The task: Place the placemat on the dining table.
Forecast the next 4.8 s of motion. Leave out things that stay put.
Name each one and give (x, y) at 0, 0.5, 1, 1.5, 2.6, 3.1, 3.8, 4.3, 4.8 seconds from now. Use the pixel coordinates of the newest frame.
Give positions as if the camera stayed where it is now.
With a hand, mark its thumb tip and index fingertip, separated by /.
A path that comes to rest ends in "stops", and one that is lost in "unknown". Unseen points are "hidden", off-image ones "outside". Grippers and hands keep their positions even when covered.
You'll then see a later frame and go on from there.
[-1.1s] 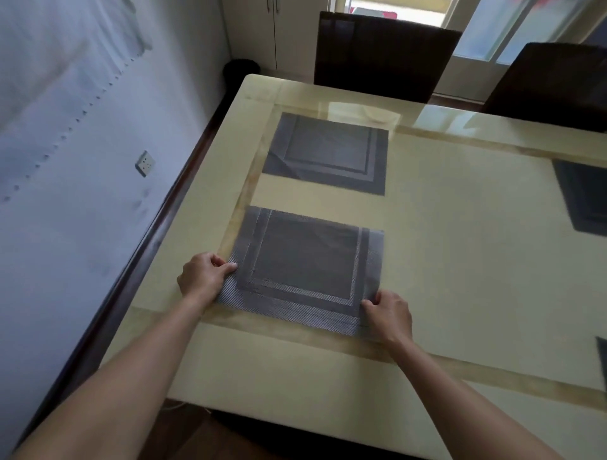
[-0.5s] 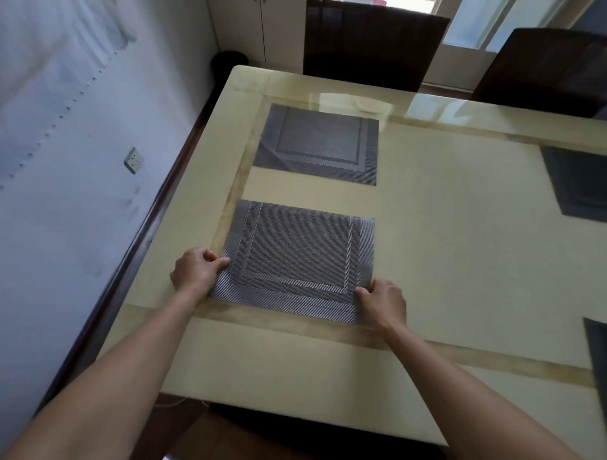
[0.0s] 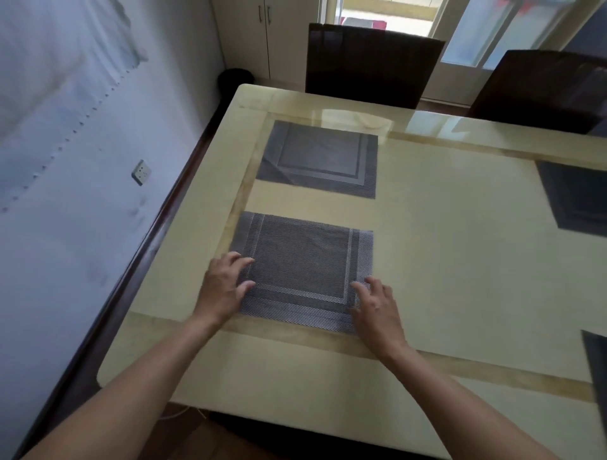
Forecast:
gray woven placemat: (300, 267) (290, 251) stops
gray woven placemat: (598, 370) (598, 370) (598, 370) outside outside outside outside outside outside
left hand: (252, 281)/(248, 259) (285, 283)/(282, 259) (522, 349)/(511, 318) outside/(597, 389) outside/(601, 321) outside/(600, 321) (605, 319)/(603, 318) (601, 321)/(594, 319) outside
right hand: (355, 303)/(354, 278) (357, 306)/(352, 281) (583, 369)/(573, 337) outside outside outside outside outside outside

